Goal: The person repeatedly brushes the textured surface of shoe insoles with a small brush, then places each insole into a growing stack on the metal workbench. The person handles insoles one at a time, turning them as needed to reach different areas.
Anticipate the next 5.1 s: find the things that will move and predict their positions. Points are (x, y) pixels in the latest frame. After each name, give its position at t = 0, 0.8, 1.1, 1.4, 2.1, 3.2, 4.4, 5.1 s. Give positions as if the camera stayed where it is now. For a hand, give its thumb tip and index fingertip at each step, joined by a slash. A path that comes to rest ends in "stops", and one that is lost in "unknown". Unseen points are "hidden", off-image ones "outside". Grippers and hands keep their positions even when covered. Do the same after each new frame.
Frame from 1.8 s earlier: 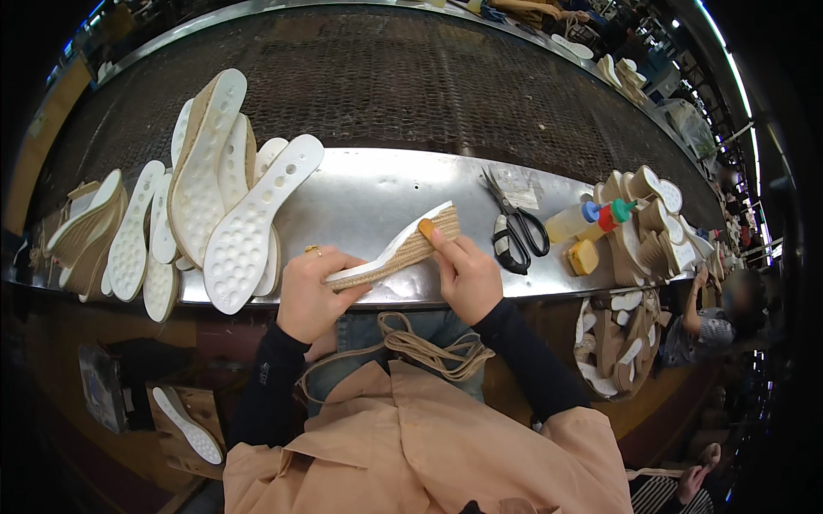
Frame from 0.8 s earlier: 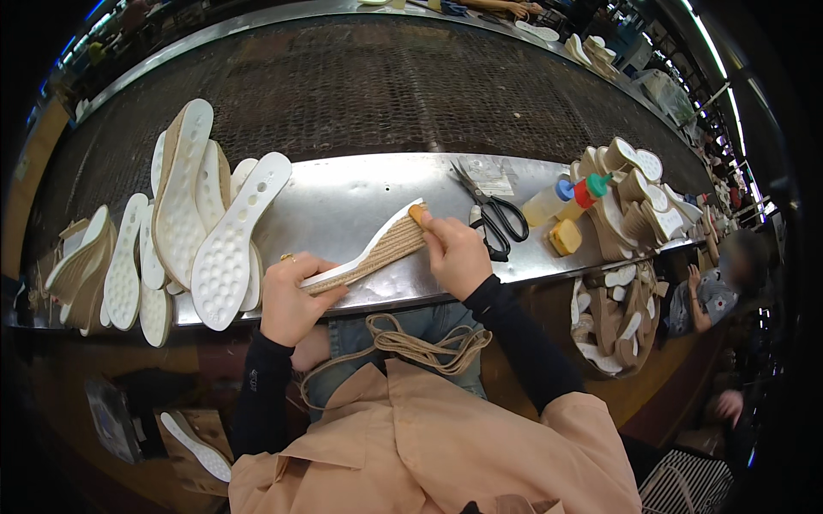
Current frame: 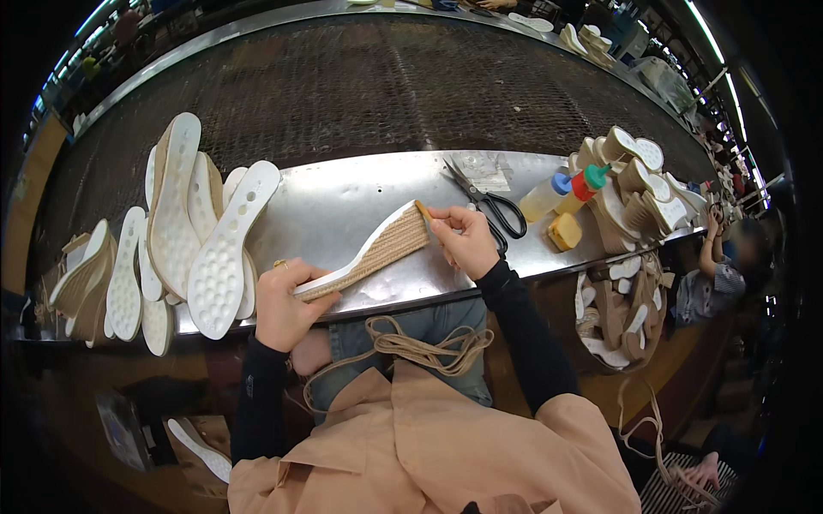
jute-wrapped white wedge sole: (373, 254) (373, 256) (374, 254) (378, 254) (379, 249) (358, 255) (136, 291) (136, 291)
jute-wrapped white wedge sole: (126, 276) (126, 276) (126, 276) (126, 276) (126, 276) (126, 276) (126, 276) (111, 253)
small wooden brush tool: (426, 213) (420, 209) (419, 208) (408, 223) (486, 236) (466, 231) (459, 229) (456, 229)
left hand: (333, 296)/(325, 279) (343, 294)/(337, 282) (344, 293)/(339, 281) (345, 294)/(344, 283) (330, 314)/(312, 304) (354, 318)/(317, 273) (135, 328)/(125, 329) (88, 291)/(81, 291)
right hand: (432, 226)/(425, 216) (434, 224)/(428, 216) (431, 226)/(426, 216) (426, 244)/(418, 230) (446, 232)/(453, 223) (436, 243)/(436, 234) stops

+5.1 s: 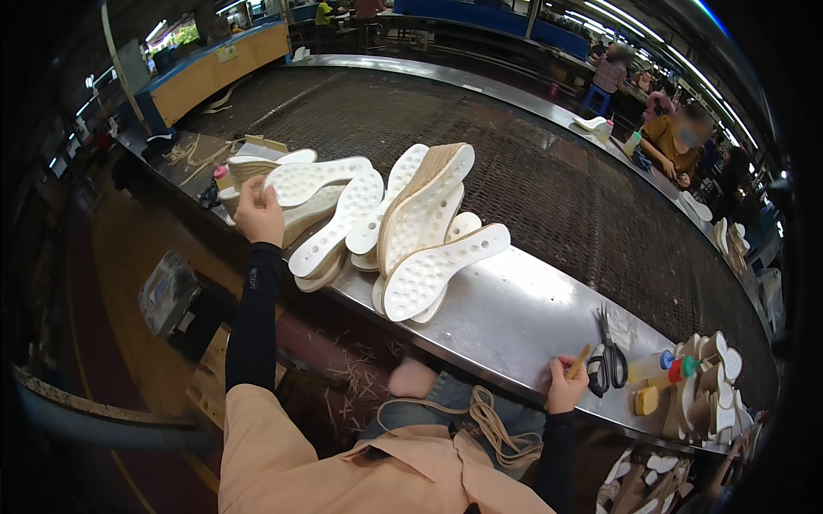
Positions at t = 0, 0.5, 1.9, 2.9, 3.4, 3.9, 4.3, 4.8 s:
jute-wrapped white wedge sole: (312, 182) (412, 180) (527, 347) stops
small wooden brush tool: (577, 361) (570, 374) (572, 342) (569, 337) (577, 337) (570, 339) (560, 342) (557, 345)
left hand: (268, 188)/(262, 182) (314, 205)/(317, 183) (477, 357)/(484, 342) (484, 361)/(491, 346) (488, 363)/(495, 349) (495, 362)/(497, 350) stops
right hand: (556, 360)/(561, 359) (552, 373)/(559, 369) (576, 350)/(568, 345) (568, 359)/(571, 344) (578, 352)/(578, 342) (570, 360)/(574, 340) (560, 368)/(562, 355) (560, 366)/(559, 348)

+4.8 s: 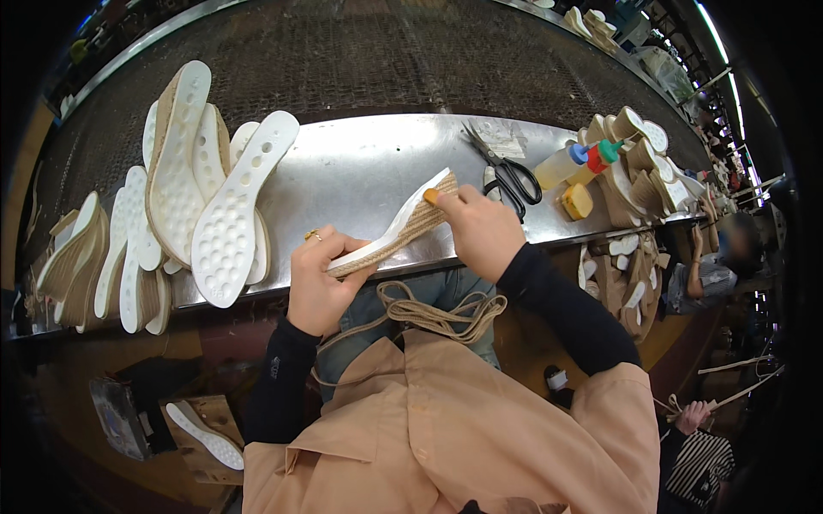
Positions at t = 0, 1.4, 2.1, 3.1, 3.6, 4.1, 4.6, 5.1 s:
jute-wrapped white wedge sole: (399, 227) (400, 229) (397, 217) (377, 176) (395, 214) (404, 209) stops
small wooden brush tool: (433, 198) (412, 233) (408, 248) (581, 178) (382, 277) (370, 270) (373, 255) (381, 245)
left hand: (371, 265)/(368, 251) (370, 269)/(364, 250) (350, 255)/(349, 234) (361, 233)/(330, 178) (392, 282)/(318, 239) (396, 275)/(344, 243) (400, 275)/(350, 240) (395, 276)/(352, 238)
right hand: (451, 220)/(438, 200) (430, 252)/(420, 235) (419, 263)/(418, 240) (588, 194)/(586, 182) (393, 298)/(382, 270) (383, 293)/(370, 268) (391, 279)/(378, 256) (399, 266)/(388, 244)

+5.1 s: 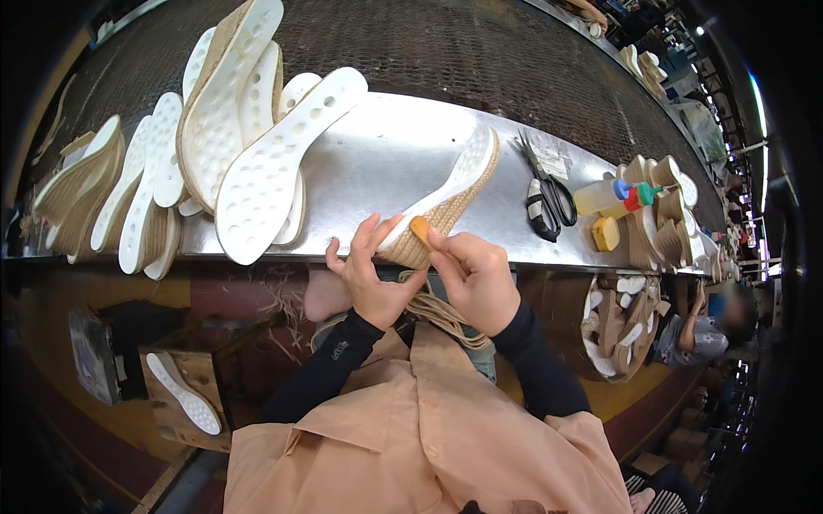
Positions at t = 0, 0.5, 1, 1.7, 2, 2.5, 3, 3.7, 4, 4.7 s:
jute-wrapped white wedge sole: (444, 203) (440, 199) (439, 200) (438, 200) (435, 197) (363, 188) (142, 172) (135, 167) stops
jute-wrapped white wedge sole: (117, 193) (117, 193) (117, 193) (117, 193) (117, 193) (117, 193) (117, 193) (116, 190) (86, 166) (427, 192)
small wooden brush tool: (423, 231) (440, 219) (454, 208) (473, 194) (482, 184) (501, 201) (490, 192) (505, 198) (594, 214) (616, 232)
left hand: (424, 266)/(392, 218) (421, 265)/(385, 214) (422, 265)/(377, 217) (419, 262)/(375, 214) (418, 262)/(373, 213) (345, 292)/(271, 241) (140, 240)/(107, 200) (109, 224)/(97, 211) (65, 206)/(55, 187) (396, 229)/(382, 201)
right hand: (437, 257)/(431, 232) (450, 242)/(448, 221) (464, 236)/(463, 211) (479, 218)/(479, 195) (487, 207)/(489, 188) (501, 198)/(504, 183) (486, 204)/(491, 188) (503, 211)/(507, 194) (584, 231)/(596, 214) (619, 240)/(621, 236)

